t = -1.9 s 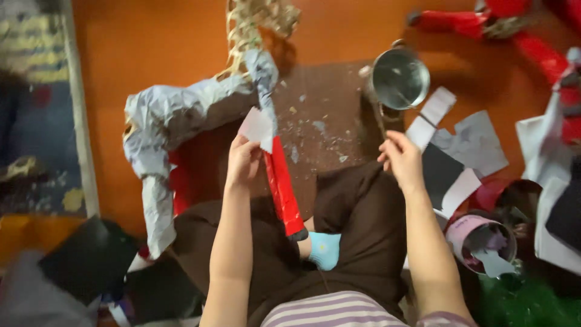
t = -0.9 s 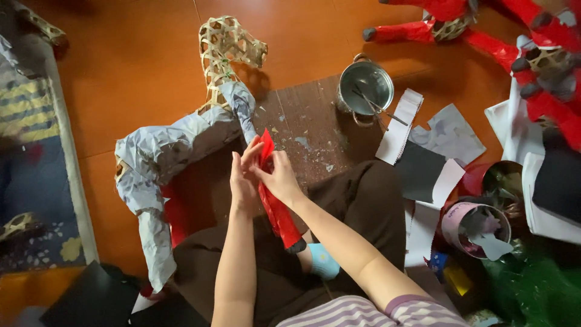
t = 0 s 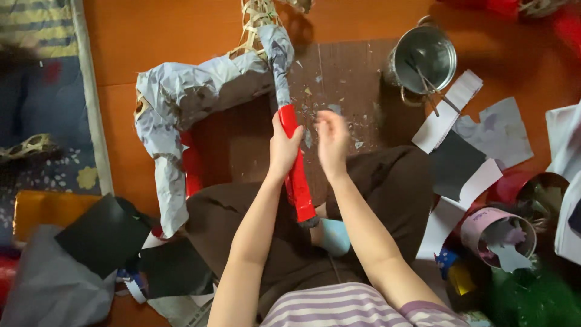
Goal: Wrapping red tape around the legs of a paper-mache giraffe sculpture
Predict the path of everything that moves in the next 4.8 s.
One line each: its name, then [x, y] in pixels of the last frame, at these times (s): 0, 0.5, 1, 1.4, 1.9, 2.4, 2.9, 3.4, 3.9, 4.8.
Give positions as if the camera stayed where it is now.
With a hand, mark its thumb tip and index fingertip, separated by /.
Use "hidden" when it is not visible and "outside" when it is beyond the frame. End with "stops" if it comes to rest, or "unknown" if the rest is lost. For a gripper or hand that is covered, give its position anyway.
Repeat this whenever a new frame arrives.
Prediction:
paper-mache giraffe sculpture: [213, 86] [214, 83] [224, 89] [283, 42] [292, 56] stops
black paper sheet: [452, 163] [452, 163] [452, 163] [452, 163] [452, 163] [452, 163] [454, 164] [454, 166] [462, 194] [306, 184]
left hand: [302, 128]/[281, 111] [292, 144]/[264, 123] [173, 235]/[160, 227] [231, 165]/[220, 160] [296, 194]/[294, 188] [296, 201]/[297, 195] [297, 198]/[296, 192] [303, 202]/[304, 193] [351, 237]/[358, 215] [278, 186]/[269, 182]
right hand: [318, 125]/[320, 113] [278, 107]/[275, 107] [308, 162]/[298, 152] [392, 156]/[386, 143] [431, 191]/[436, 189] [429, 190]/[431, 185] [435, 187]/[442, 186] [457, 183]/[459, 184] [430, 200]/[430, 211] [325, 187]/[325, 177]

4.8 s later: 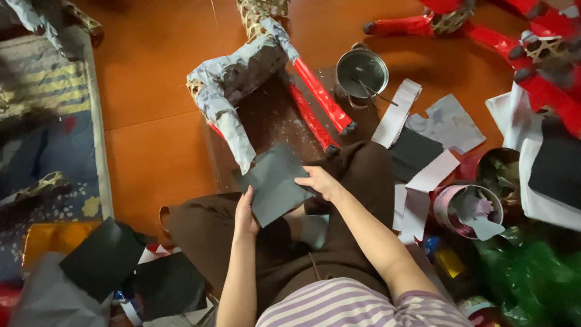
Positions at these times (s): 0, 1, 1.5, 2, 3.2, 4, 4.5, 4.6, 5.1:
paper-mache giraffe sculpture: [243, 71] [243, 71] [243, 71] [243, 71] [243, 71] [217, 108] [213, 108] [212, 109] [208, 106]
black paper sheet: [276, 183] [285, 219] [288, 214] [284, 200] [257, 177] [228, 163] [237, 161] stops
black paper sheet: hidden [319, 208] [363, 157] [427, 157] stops
left hand: [250, 186]/[246, 189] [265, 196]/[267, 193] [268, 193]/[269, 188] [260, 189]/[255, 182] [229, 180]/[234, 176] [245, 158]/[242, 161] [230, 153]/[221, 150] [228, 151]/[216, 150] [228, 139]/[217, 133]
right hand: [292, 182]/[292, 175] [298, 164]/[292, 175] [400, 157]/[405, 150] [430, 164]/[437, 174] [275, 168]/[267, 149] [235, 148]/[240, 139] [227, 140]/[233, 127] stops

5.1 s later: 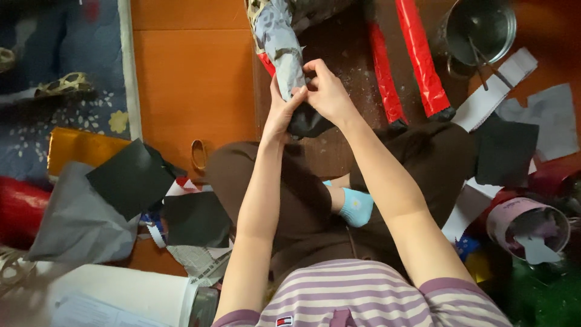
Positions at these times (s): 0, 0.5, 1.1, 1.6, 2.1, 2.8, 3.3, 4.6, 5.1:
paper-mache giraffe sculpture: [281, 32] [278, 39] [276, 40] [314, 13] outside [359, 7] outside outside outside
long red tape strip: [472, 204] [472, 204] [472, 204] [472, 204] [472, 204] [480, 189] [487, 204] [469, 27] [486, 83]
black paper sheet: [309, 120] [318, 120] [305, 116] [301, 130] [295, 120] [306, 129] [294, 126] [299, 126] [301, 122]
left hand: [304, 88]/[283, 70] [311, 94]/[285, 76] [304, 98]/[285, 84] [296, 97]/[295, 86] [298, 93]/[303, 97] [310, 101]/[315, 112] [296, 97]/[297, 106] [305, 95]/[293, 94] [306, 93]/[294, 92]
right hand: [295, 91]/[303, 73] [331, 147]/[325, 138] [310, 121]/[317, 98] [307, 107]/[309, 108] [350, 139]/[353, 125] [475, 186]/[486, 189] [492, 214]/[524, 208] [459, 58]/[462, 58] [432, 38]/[453, 18]

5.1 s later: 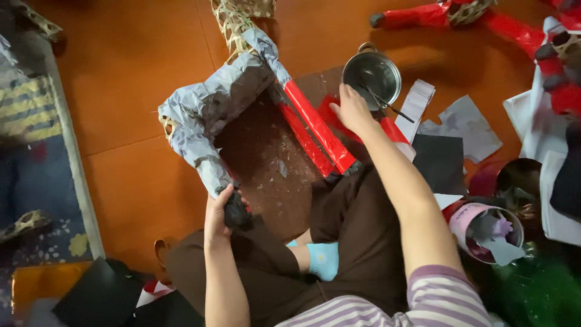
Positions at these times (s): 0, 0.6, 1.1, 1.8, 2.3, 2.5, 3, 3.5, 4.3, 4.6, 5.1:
paper-mache giraffe sculpture: [227, 91] [229, 93] [233, 92] [198, 124] [197, 133] [196, 134] [196, 140] [205, 129] [213, 127] stops
long red tape strip: [386, 129] [383, 134] [381, 135] [381, 142] [360, 121] [361, 129] [394, 144] [321, 229] [313, 210] [308, 192] [301, 178]
black paper sheet: [236, 210] [238, 208] [238, 209] [227, 222] [225, 231] [225, 231] [229, 235] [236, 224] [236, 238] stops
left hand: [232, 185]/[224, 185] [233, 185]/[227, 186] [232, 187]/[227, 187] [230, 192]/[219, 181] [226, 198]/[215, 185] [225, 199]/[212, 183] [230, 200]/[220, 188] [226, 186]/[221, 176] [218, 208]/[219, 205] [223, 207]/[224, 205] [225, 204]/[227, 203]
right hand: [330, 105]/[341, 87] [335, 135]/[331, 120] [317, 124]/[318, 106] [340, 117]/[337, 107] [352, 90]/[358, 92] [336, 90]/[353, 98] [425, 79]/[418, 62] [246, 203]/[238, 197] [245, 221]/[242, 219] [258, 199]/[262, 210] [251, 203]/[260, 209]

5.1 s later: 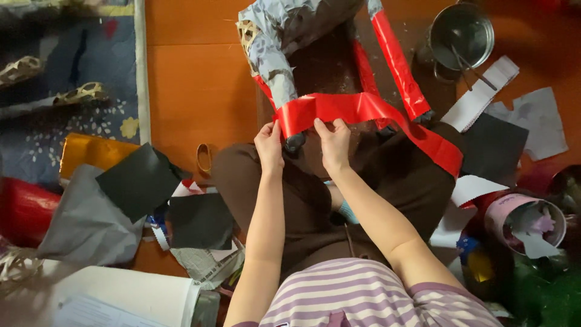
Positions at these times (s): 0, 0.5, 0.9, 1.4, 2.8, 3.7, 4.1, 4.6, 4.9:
paper-mache giraffe sculpture: [304, 20] [314, 13] [317, 11] [309, 13] [305, 18] [301, 13] [308, 12] [316, 13] [320, 8]
long red tape strip: [368, 107] [373, 117] [378, 122] [379, 140] [302, 67] [345, 90] [344, 98] [261, 105] [234, 69]
black paper sheet: [294, 143] [296, 142] [300, 139] hidden hidden hidden hidden [306, 145] [309, 152]
left hand: [277, 120]/[279, 121] [290, 113]/[296, 113] [303, 116]/[296, 112] [292, 110]/[309, 112] [345, 80]/[363, 54] [305, 112]/[279, 100] [310, 116]/[288, 102] [269, 105]/[227, 96] [245, 78]/[206, 68]
right hand: [312, 118]/[319, 126] [308, 122]/[315, 128] [310, 117]/[309, 125] [277, 111]/[302, 97] [313, 106]/[321, 102] [353, 108]/[350, 123] [277, 101]/[283, 114] [273, 102]/[277, 102] [275, 123]/[287, 81]

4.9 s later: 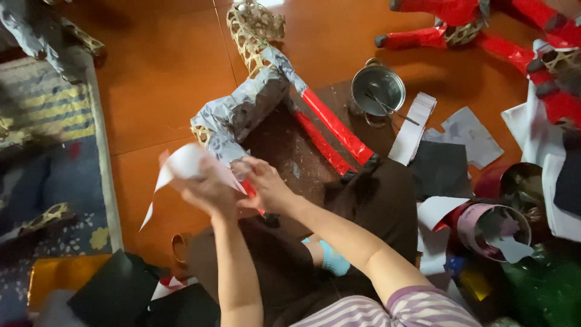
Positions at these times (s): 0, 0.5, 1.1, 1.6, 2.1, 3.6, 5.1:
paper-mache giraffe sculpture: [250, 102] [244, 102] [239, 106] [233, 105] [219, 114] [230, 112] [220, 113]
long red tape strip: [189, 163] [269, 151] [267, 157] [244, 184] [223, 146] [248, 187] [240, 173]
black paper sheet: [271, 220] [267, 214] [268, 214] [263, 213] [260, 216] [267, 217] [259, 219]
left hand: [200, 169]/[162, 172] [249, 169]/[238, 166] [261, 174]/[232, 171] [236, 172]/[214, 173] [234, 144]/[199, 130] [242, 166]/[221, 162] [212, 160]/[195, 161]
right hand: [238, 198]/[239, 160] [252, 156]/[257, 161] [277, 162]/[273, 162] [221, 166]/[224, 167] [248, 137]/[246, 134] [205, 167]/[218, 151] [219, 191]/[229, 162]

